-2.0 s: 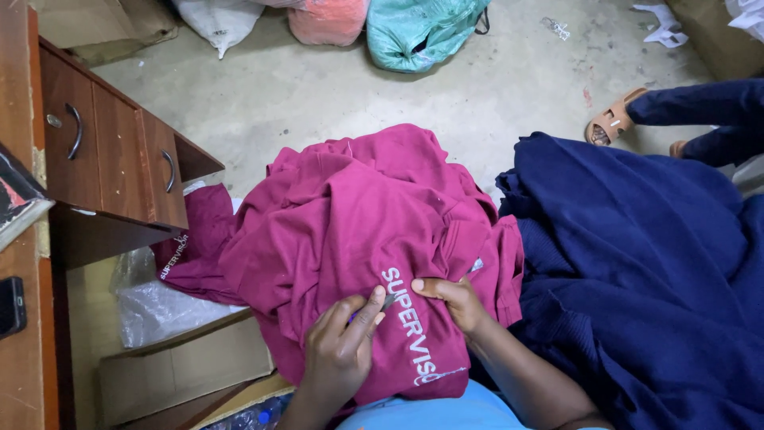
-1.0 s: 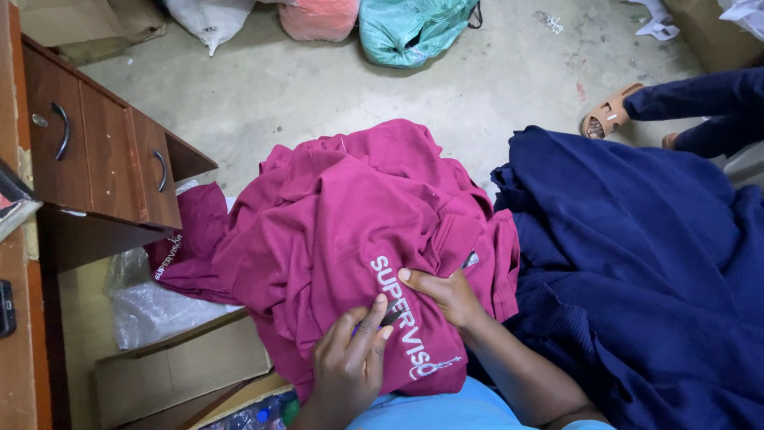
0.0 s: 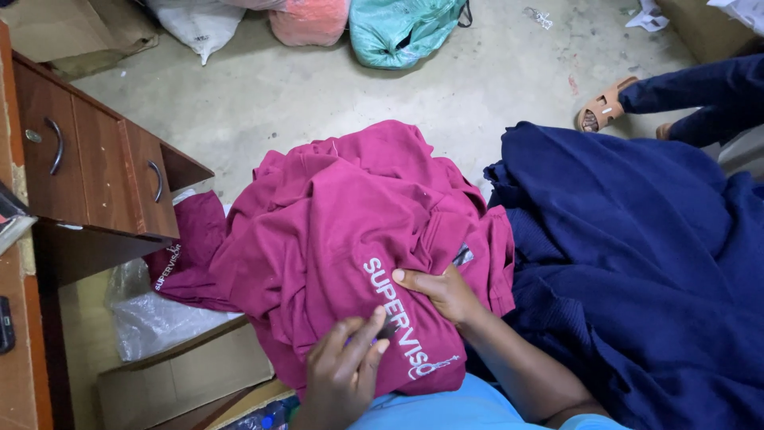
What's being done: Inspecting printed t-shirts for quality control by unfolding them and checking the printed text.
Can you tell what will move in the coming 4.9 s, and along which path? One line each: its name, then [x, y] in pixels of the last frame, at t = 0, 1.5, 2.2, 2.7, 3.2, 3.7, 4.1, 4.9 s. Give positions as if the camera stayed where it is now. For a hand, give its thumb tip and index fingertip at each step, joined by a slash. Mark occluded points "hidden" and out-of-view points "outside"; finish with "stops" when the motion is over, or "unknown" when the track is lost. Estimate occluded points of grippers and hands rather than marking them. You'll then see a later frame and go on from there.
purple-handled thread snips: [378, 334] [380, 329] [378, 320] [377, 321] [369, 327] [371, 324] [375, 317] [359, 317]
left hand: [382, 341]/[380, 311] [385, 335]/[385, 305] [382, 329]/[385, 306] [378, 327]/[381, 306] [373, 331]/[372, 303] [375, 330]/[374, 301] [376, 325]/[375, 298] [362, 323]/[359, 294]
right hand: [394, 274]/[387, 252] [390, 273]/[386, 246] [392, 275]/[384, 258] [393, 278]/[385, 262] [393, 283]/[386, 263] [394, 284]/[386, 261] [395, 291]/[385, 271] [398, 288]/[390, 266]

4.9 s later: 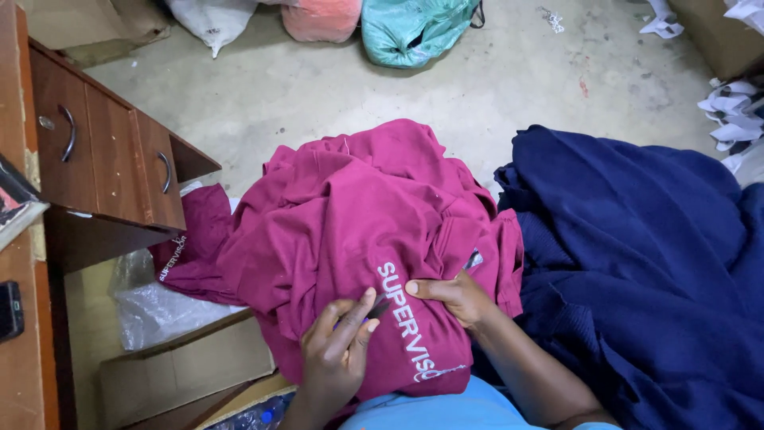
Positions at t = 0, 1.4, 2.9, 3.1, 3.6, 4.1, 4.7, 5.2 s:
purple-handled thread snips: [369, 314] [369, 312] [394, 353] [379, 339] [383, 336] [386, 333] stops
magenta SUPERVISOR t-shirt: [382, 266] [384, 268] [377, 267] [363, 267] [370, 266] [371, 266] [374, 264] [378, 262]
left hand: [371, 321]/[370, 291] [374, 318]/[374, 289] [397, 354]/[391, 326] [385, 343]/[376, 319] [387, 341]/[378, 315] [388, 340]/[380, 315] [397, 337]/[391, 314] [392, 331]/[386, 312]
right hand: [407, 286]/[399, 264] [408, 291]/[399, 269] [407, 303]/[408, 282] [389, 293]/[391, 276] [393, 288]/[391, 257] [394, 286]/[393, 253] [397, 286]/[397, 253] [399, 285]/[392, 262]

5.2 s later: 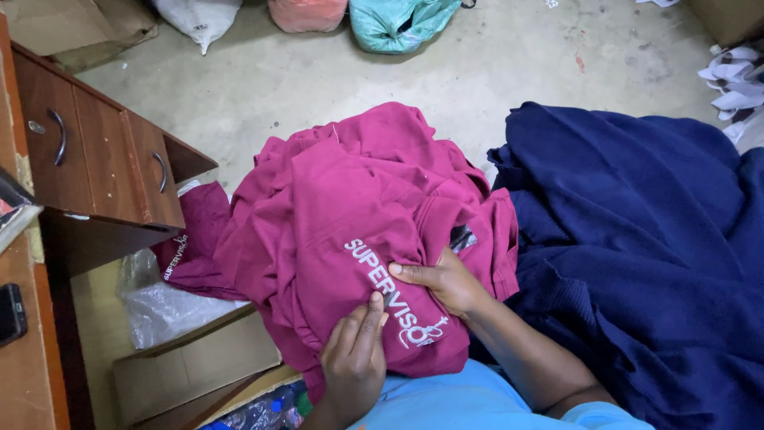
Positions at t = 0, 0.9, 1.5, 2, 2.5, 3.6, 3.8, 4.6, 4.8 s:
purple-handled thread snips: [383, 313] [389, 329] [393, 323] [394, 314] [394, 315] [384, 332] stops
left hand: [385, 315]/[378, 296] [392, 333]/[387, 307] [396, 330]/[391, 302] [394, 323]/[389, 301] [390, 322]/[390, 302] [385, 339]/[379, 313] stops
right hand: [389, 269]/[383, 247] [391, 265]/[381, 249] [392, 261]/[382, 241] [394, 261]/[385, 252] [398, 262]/[385, 253] [388, 293]/[377, 256] stops

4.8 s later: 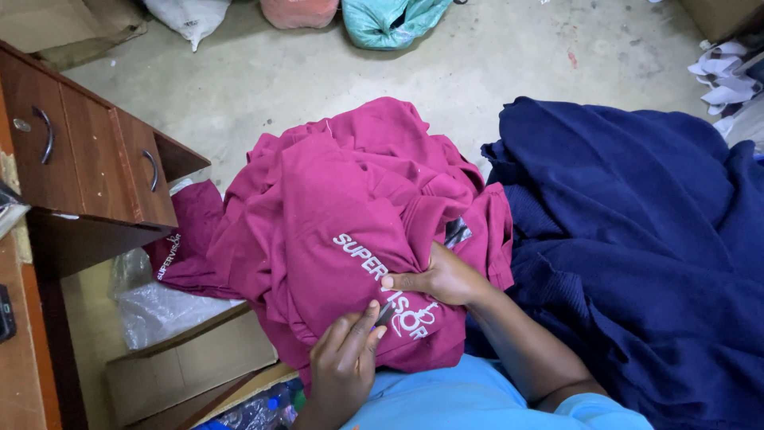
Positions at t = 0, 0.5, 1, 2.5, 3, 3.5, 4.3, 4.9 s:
purple-handled thread snips: [381, 319] [377, 321] [379, 318] [382, 343] [381, 338] [382, 336] stops
left hand: [380, 326]/[376, 303] [378, 327]/[373, 302] [378, 324]/[373, 301] [377, 353]/[382, 325] [377, 347]/[382, 321] [374, 346]/[381, 321] [379, 344]/[383, 317] [379, 340]/[380, 314]
right hand: [384, 283]/[374, 253] [386, 283]/[374, 257] [386, 283]/[375, 259] [389, 262]/[372, 260] [389, 262]/[373, 263] stops

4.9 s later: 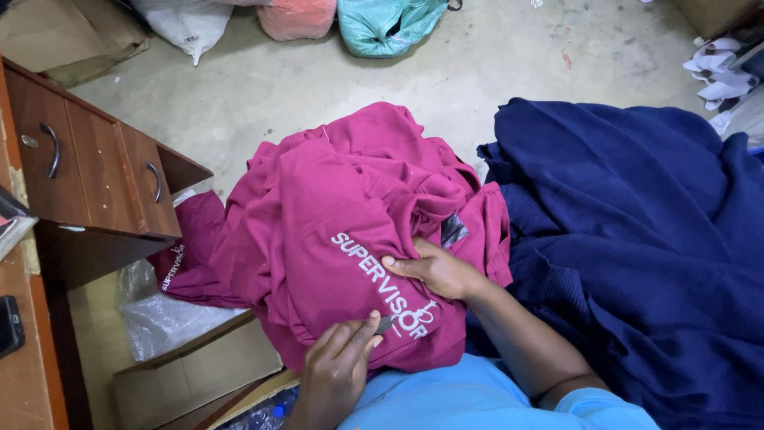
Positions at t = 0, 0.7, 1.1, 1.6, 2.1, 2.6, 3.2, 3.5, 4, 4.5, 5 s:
purple-handled thread snips: [380, 328] [360, 345] [314, 303] [338, 344] [242, 227] [243, 261] [212, 260] [177, 238] [255, 357] [311, 335] [349, 320]
magenta SUPERVISOR t-shirt: [357, 241] [335, 233] [320, 218] [348, 265] [438, 224] [438, 224] [438, 224] [438, 224] [438, 224] hidden hidden
magenta SUPERVISOR t-shirt: [197, 250] [197, 250] [197, 250] [197, 250] [197, 250] [192, 264] [180, 258] [124, 244] [201, 253] [327, 256] [351, 232]
left hand: [378, 338]/[378, 312] [381, 339]/[370, 307] [331, 291]/[314, 260] [357, 364]/[394, 326] [258, 227]/[270, 199] [246, 251]/[249, 245] [214, 242]/[211, 241] [187, 232]/[183, 227] [275, 356]/[302, 349] [265, 382]/[289, 372] [353, 315]/[360, 308]
right hand: [383, 260]/[369, 266] [336, 236]/[340, 233] [391, 264]/[339, 211] [454, 311]/[458, 320] [271, 221]/[245, 201] [253, 193]/[243, 171] [232, 183]/[230, 164] [231, 163]/[231, 184] [299, 99]/[298, 97] [450, 334]/[466, 343] [460, 176]/[492, 194]

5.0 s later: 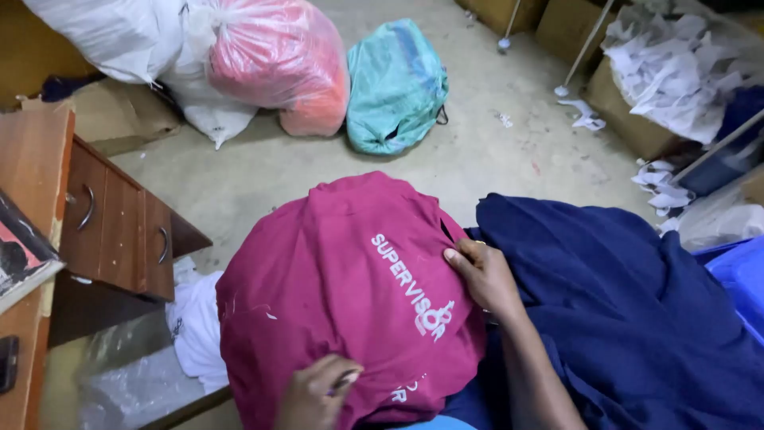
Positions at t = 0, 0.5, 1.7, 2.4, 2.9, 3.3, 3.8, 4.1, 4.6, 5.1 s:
purple-handled thread snips: [343, 381] [277, 407] [392, 380] [342, 313] [336, 317] [335, 314] [339, 316] [345, 312] [343, 311] [340, 320]
magenta SUPERVISOR t-shirt: [356, 293] [331, 318] [331, 316] [341, 298] stops
left hand: [347, 377]/[354, 369] [312, 406]/[326, 403] [381, 394]/[408, 361] [353, 321]/[340, 295] [345, 326]/[336, 298] [343, 321]/[337, 296] [345, 321]/[340, 299] [349, 319]/[342, 298] [345, 317]/[339, 296] [345, 324]/[338, 302]
right hand: [444, 254]/[470, 270] [412, 351]/[427, 356] [399, 320]/[391, 304] [376, 306]/[369, 291] [387, 300]/[375, 295] [385, 300]/[373, 290] [387, 302]/[373, 292] [388, 305]/[373, 298] stops

